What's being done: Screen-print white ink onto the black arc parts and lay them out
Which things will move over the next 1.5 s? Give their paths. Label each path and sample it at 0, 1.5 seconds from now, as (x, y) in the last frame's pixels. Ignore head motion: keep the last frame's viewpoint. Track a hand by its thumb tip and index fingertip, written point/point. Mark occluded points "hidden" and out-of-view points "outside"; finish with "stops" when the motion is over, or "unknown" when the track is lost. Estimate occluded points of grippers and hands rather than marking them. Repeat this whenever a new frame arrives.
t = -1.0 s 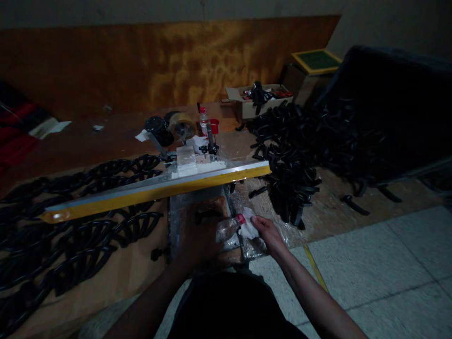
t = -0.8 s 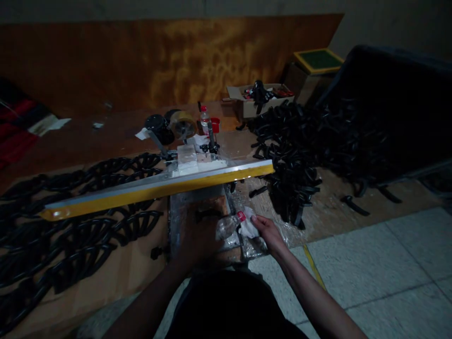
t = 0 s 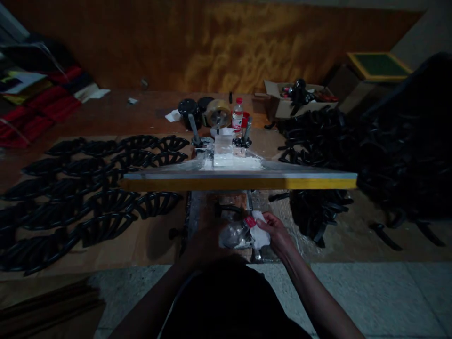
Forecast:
clear plastic bottle with red cap: (235, 234) (181, 225)
white wiping tissue: (259, 231) (217, 208)
left hand: (232, 251)/(230, 225) (189, 237)/(182, 221)
right hand: (257, 220)/(260, 222) (217, 211)/(217, 212)

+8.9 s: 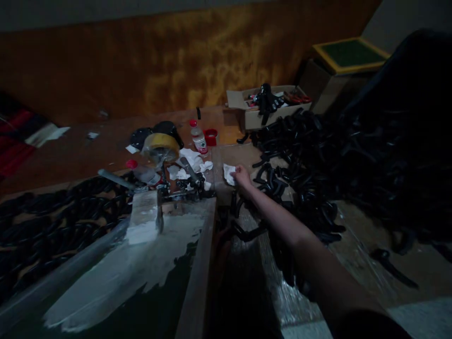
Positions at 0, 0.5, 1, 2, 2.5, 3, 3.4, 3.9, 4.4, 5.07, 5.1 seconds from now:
white wiping tissue: (230, 174) (282, 233) (274, 256) (260, 246) (272, 242) (253, 252) (271, 265) (256, 259) (253, 257) stops
black arc part: hidden hidden (261, 304) (255, 290) (252, 283) (250, 284) (260, 270) (251, 269) stops
right hand: (231, 174)/(232, 171) (290, 243)/(288, 239) (275, 285)/(270, 283) (264, 268)/(262, 274) (270, 261)/(268, 267) (256, 261)/(254, 264) (269, 269)/(272, 269) (256, 264)/(260, 265) (254, 262)/(257, 262) stops

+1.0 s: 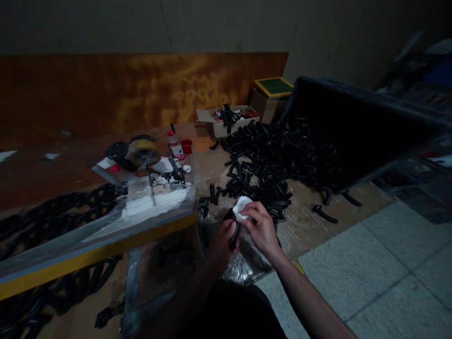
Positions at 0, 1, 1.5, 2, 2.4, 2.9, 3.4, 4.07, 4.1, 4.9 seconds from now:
white wiping tissue: (242, 208) (233, 207) (239, 201) (230, 217) (246, 228) (236, 233) stops
black arc part: (234, 230) (230, 228) (228, 225) (228, 231) (237, 234) (232, 239) stops
left hand: (239, 221)/(239, 225) (234, 222)/(232, 228) (232, 221)/(230, 228) (232, 221)/(233, 228) (236, 243)/(234, 246) (234, 242)/(228, 244) stops
right hand: (241, 217)/(238, 217) (234, 213)/(233, 216) (237, 205)/(236, 209) (231, 217)/(229, 220) (243, 227)/(245, 228) (236, 234)/(238, 234) stops

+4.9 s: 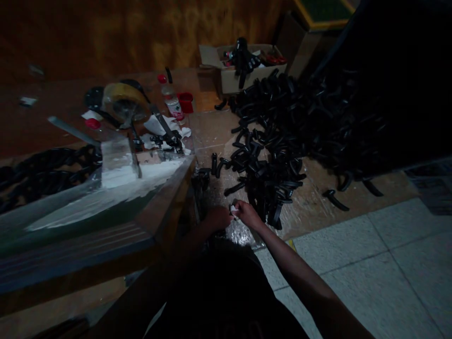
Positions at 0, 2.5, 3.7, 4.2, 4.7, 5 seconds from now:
white wiping tissue: (234, 210) (197, 143) stops
black arc part: (335, 200) (337, 200) (284, 181) stops
black arc part: hidden hidden hidden hidden (271, 197) (260, 192)
left hand: (233, 217)/(227, 218) (228, 206)/(224, 206) unknown
right hand: (235, 210)/(236, 209) (321, 192)/(325, 188) (280, 188)/(280, 189) (259, 188)/(261, 183) (262, 198)/(270, 190) (254, 193)/(254, 186)

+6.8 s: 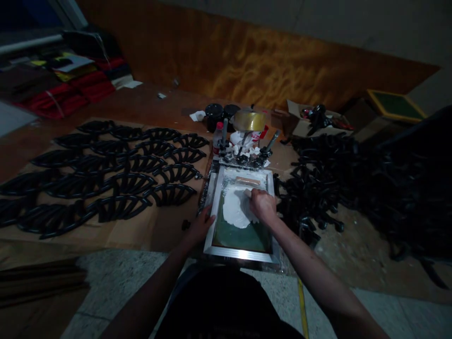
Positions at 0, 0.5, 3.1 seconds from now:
ink-covered squeegee: (250, 201) (239, 212) (252, 150)
left hand: (214, 215)/(213, 205) (214, 215)/(213, 205) (211, 204)/(214, 198)
right hand: (252, 198)/(252, 197) (245, 219)/(241, 219) (281, 194)/(279, 193)

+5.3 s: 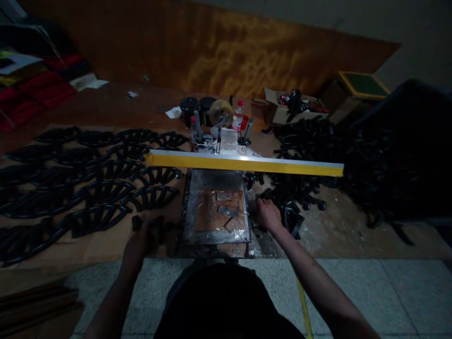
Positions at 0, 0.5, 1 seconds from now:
aluminium printing screen with yellow edge: (240, 160) (240, 160) (231, 205)
black arc part: (264, 197) (224, 204) hidden
right hand: (254, 212)/(252, 208) (232, 206)/(227, 202) (261, 183)/(257, 183)

